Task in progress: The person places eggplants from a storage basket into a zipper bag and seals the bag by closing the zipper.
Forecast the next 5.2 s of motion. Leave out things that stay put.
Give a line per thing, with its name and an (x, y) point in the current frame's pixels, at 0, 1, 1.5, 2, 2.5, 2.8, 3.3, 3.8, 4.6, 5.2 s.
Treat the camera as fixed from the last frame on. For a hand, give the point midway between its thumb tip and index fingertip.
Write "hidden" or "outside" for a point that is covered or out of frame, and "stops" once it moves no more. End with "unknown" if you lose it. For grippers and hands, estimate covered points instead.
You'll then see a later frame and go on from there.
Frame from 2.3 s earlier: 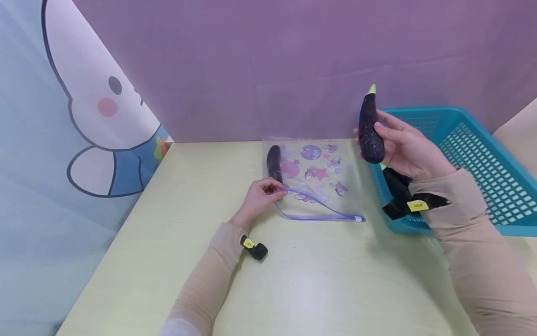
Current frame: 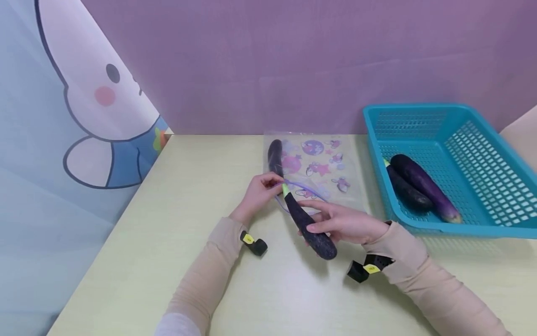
dark eggplant with green stem: (308, 227) (308, 225) (308, 223) (309, 216) (303, 209) (300, 205) (298, 197) (295, 187) (292, 176) (291, 167)
right hand: (300, 214) (301, 213) (302, 211) (304, 206) (301, 199) (299, 197) (294, 191) (289, 186) (288, 174) (290, 163)

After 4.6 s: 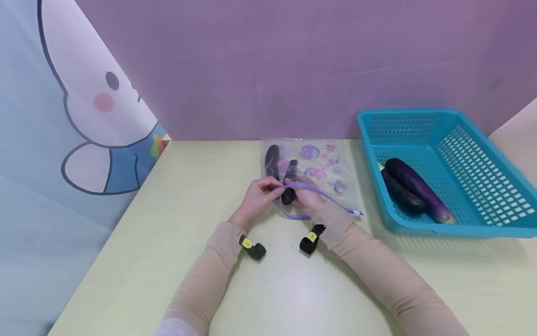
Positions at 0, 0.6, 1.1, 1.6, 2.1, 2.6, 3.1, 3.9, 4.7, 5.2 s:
dark eggplant with green stem: (289, 180) (289, 171) (285, 170) stops
right hand: (285, 178) (288, 167) (285, 166) stops

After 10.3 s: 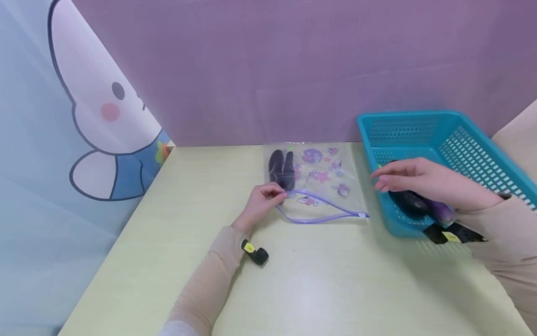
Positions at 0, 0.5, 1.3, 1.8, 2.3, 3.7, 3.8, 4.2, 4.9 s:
right hand: (376, 178) (393, 162) (414, 152) (412, 153) (419, 160) (419, 174) (418, 174) (417, 176) (417, 179)

